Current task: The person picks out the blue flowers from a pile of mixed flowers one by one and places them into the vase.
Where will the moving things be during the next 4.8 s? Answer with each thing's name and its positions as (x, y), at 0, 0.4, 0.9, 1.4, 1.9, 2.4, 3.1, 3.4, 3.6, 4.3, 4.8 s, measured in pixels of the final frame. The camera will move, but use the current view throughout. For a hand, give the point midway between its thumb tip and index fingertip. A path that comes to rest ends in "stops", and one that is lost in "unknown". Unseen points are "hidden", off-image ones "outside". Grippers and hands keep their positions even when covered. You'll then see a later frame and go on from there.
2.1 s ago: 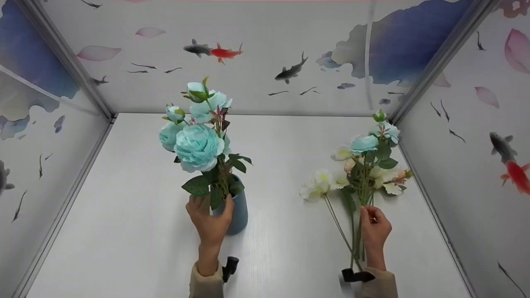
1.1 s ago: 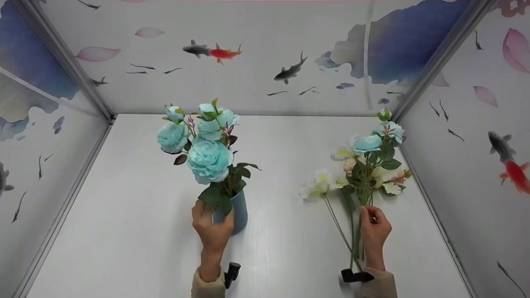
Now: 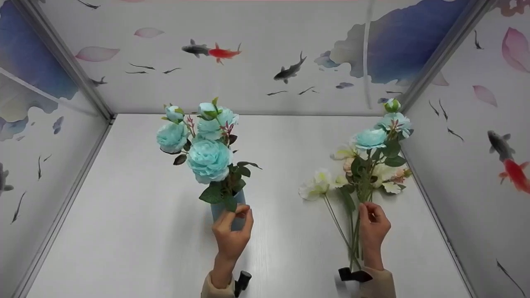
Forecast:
blue rose stem: (371, 160) (368, 158) (362, 157) (357, 155) (348, 153) (332, 156) (310, 161) (303, 163) (299, 164) (290, 169) (290, 170)
left hand: (253, 210) (256, 210) (260, 210) (264, 211) (272, 213) (279, 215) (284, 217) (285, 216) (286, 217) (282, 218) (280, 217)
right hand: (364, 205) (361, 203) (356, 202) (350, 200) (340, 199) (325, 200) (306, 203) (298, 205) (293, 206) (282, 213) (281, 212)

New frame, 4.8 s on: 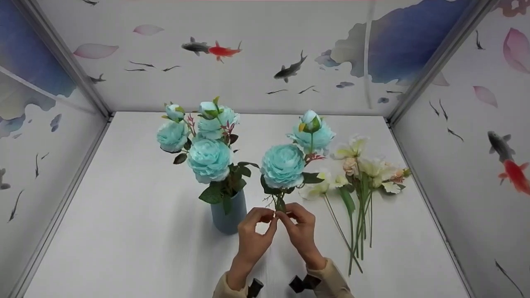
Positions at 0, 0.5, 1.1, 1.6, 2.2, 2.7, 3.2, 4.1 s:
blue rose stem: (291, 170) (290, 171) (291, 168) (282, 162) (261, 152) (209, 128) (168, 101) (176, 107)
left hand: (280, 217) (278, 219) (273, 217) (265, 213) (255, 213) (229, 201) (211, 183) (212, 176)
right hand: (281, 211) (279, 212) (274, 211) (270, 198) (255, 195) (252, 192) (244, 192) (240, 190)

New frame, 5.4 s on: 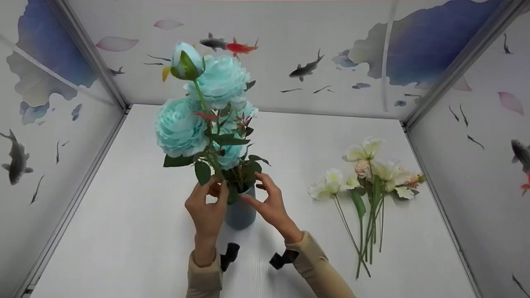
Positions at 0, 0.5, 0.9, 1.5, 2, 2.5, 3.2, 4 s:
blue rose stem: (204, 128) (215, 127) (212, 129) (211, 138) (209, 143) (214, 148) (216, 158) (206, 168)
left hand: (228, 181) (231, 184) (233, 184) (236, 190) (236, 189) (239, 191) (234, 190) (228, 186)

